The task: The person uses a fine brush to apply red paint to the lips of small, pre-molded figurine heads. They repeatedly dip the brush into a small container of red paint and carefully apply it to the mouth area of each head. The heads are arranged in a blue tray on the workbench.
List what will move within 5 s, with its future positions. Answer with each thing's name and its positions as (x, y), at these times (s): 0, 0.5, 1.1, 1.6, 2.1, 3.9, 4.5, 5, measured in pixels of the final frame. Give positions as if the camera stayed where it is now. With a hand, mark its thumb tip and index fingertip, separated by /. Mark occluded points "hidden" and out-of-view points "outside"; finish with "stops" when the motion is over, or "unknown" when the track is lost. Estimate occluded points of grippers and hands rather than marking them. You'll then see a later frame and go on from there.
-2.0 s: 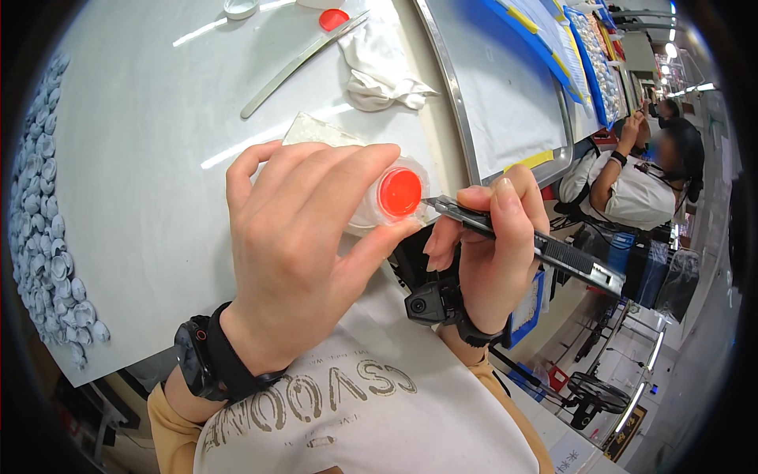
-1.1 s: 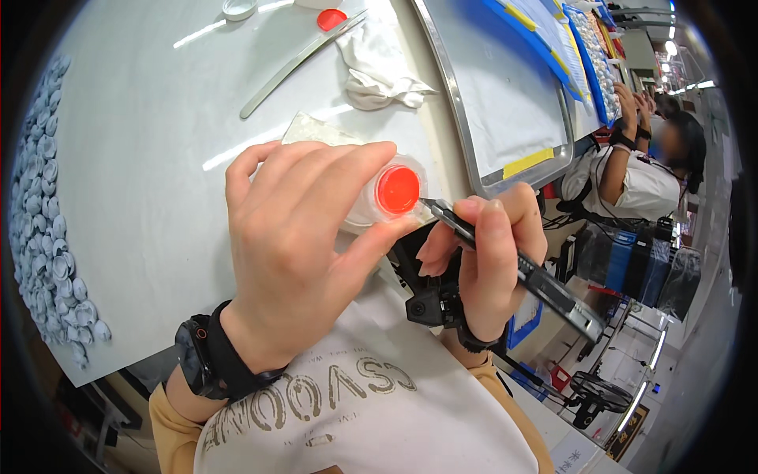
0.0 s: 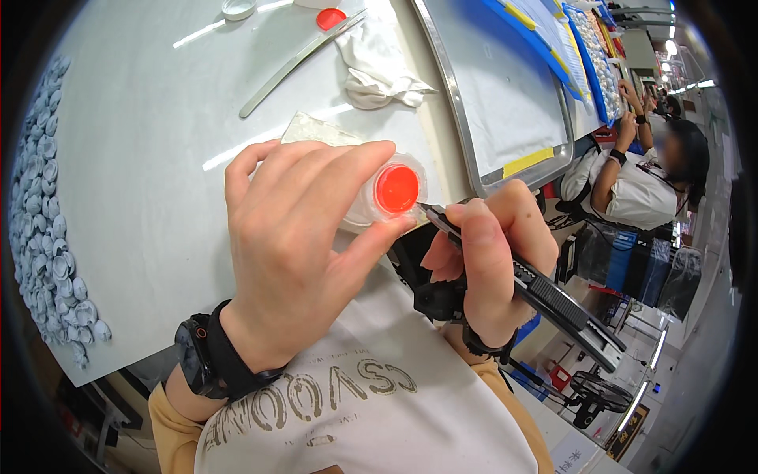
black utility knife: (523, 278) (536, 264) (533, 265) (529, 282) (535, 274) (506, 290) (526, 269) (525, 261)
left hand: (380, 221)/(383, 149) (382, 219)/(378, 151) (378, 219)/(379, 152) (368, 215)/(380, 152) (364, 218)/(381, 152) (380, 223)/(383, 154) (375, 230)/(384, 160) (382, 231)/(381, 162)
right hand: (457, 203)/(468, 239) (500, 200)/(483, 225) (513, 211)/(455, 218) (456, 218)/(447, 222) (442, 218)/(452, 221) (457, 239)/(457, 237) (497, 215)/(473, 216) (496, 201)/(462, 213)

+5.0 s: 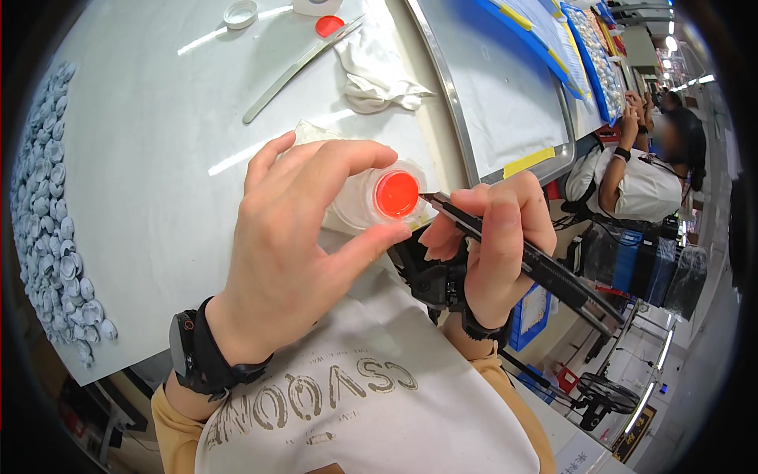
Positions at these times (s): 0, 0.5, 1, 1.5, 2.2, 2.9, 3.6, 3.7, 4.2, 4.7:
black utility knife: (525, 256) (516, 215) (513, 211) (513, 213) (511, 212) (533, 284) (563, 250) (568, 244) (523, 244) (507, 248)
right hand: (493, 196)/(462, 210) (516, 172)/(467, 185) (518, 165)/(466, 180) (519, 169)/(466, 181) (519, 168)/(467, 180) (501, 256)/(471, 226) (490, 232)/(454, 218) (460, 215)/(451, 214) (490, 228)/(484, 205) (462, 264)/(476, 221)

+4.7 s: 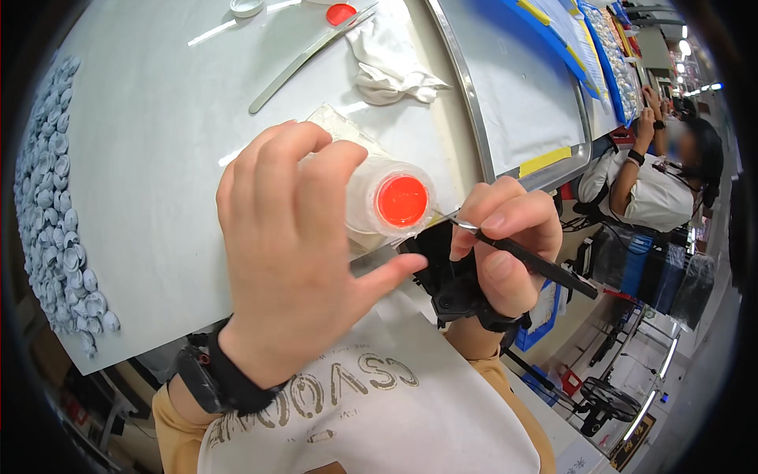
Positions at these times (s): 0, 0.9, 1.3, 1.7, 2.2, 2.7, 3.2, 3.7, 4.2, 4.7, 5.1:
translucent plastic container with red top: (394, 199) (332, 206) stops
black utility knife: (521, 254) (423, 310) (425, 295) (422, 299) (422, 311) (418, 313) (420, 310) (418, 317) (405, 314) (413, 301) (435, 325)
left hand: (388, 243)/(356, 155) (302, 252)/(296, 169) (305, 251)/(293, 173) (304, 250)/(293, 175) (309, 253)/(299, 177) (308, 248)/(299, 172) (309, 247)/(296, 171) (305, 248)/(298, 170) (305, 249)/(294, 172) (302, 247)/(296, 171) (311, 244)/(296, 169)
right hand: (473, 268)/(490, 224) (357, 277)/(384, 261) (363, 270)/(386, 253) (360, 269)/(380, 256) (353, 279)/(360, 270) (348, 288)/(353, 273) (344, 289)/(359, 264) (339, 287)/(353, 273) (338, 272)/(364, 267) (337, 287)/(356, 280) (378, 297)/(386, 280)

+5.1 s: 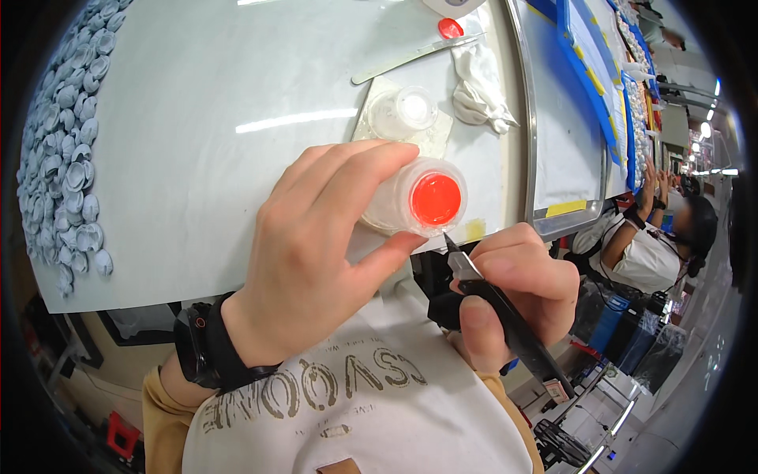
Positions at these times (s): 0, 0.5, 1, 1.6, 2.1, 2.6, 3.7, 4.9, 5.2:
translucent plastic container with red top: (426, 197) (429, 197) (429, 196) (431, 195) (441, 210) stops
black utility knife: (510, 318) (506, 316) (526, 314) (510, 319) (557, 327) (540, 326) (546, 328) (524, 338) (515, 342)
left hand: (381, 230)/(410, 154) (382, 232)/(411, 154) (385, 230)/(414, 156) (388, 232)/(413, 156) (402, 240)/(423, 171) (395, 243)/(428, 163) (402, 240)/(430, 167) stops
right hand: (452, 290)/(486, 273) (448, 273)/(463, 259) (454, 268)/(471, 244) (432, 273)/(460, 258) (498, 292)/(529, 267) (456, 286)/(480, 261) (461, 288)/(483, 265) (431, 301)/(458, 284) (432, 305)/(448, 288)

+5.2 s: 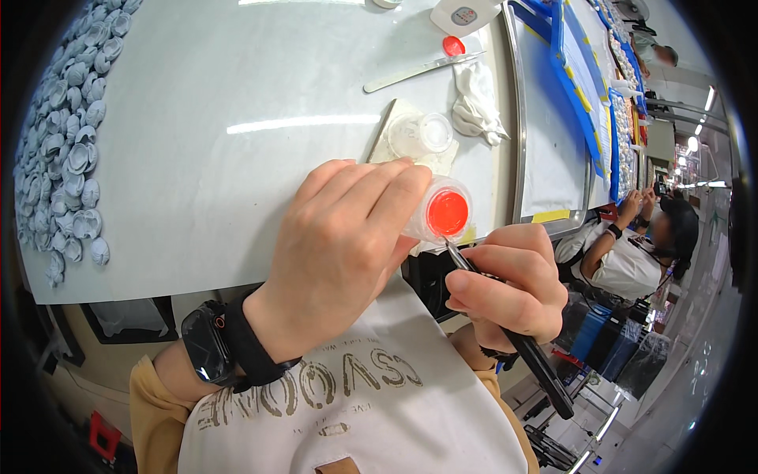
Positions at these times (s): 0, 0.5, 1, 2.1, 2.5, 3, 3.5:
black utility knife: (512, 328) (567, 319) (534, 324) (543, 319) stops
left hand: (397, 238)/(433, 174) (402, 239)/(435, 172) (399, 240)/(436, 174) (399, 240)/(431, 174) (396, 239)/(431, 174) (403, 245)/(441, 175) (412, 244)/(447, 181)
right hand: (433, 298)/(452, 278) (513, 270)/(550, 258) (457, 274)/(482, 261) (461, 277)/(484, 256) (451, 274)/(475, 258) (453, 279)/(475, 261) (454, 272)/(476, 255)

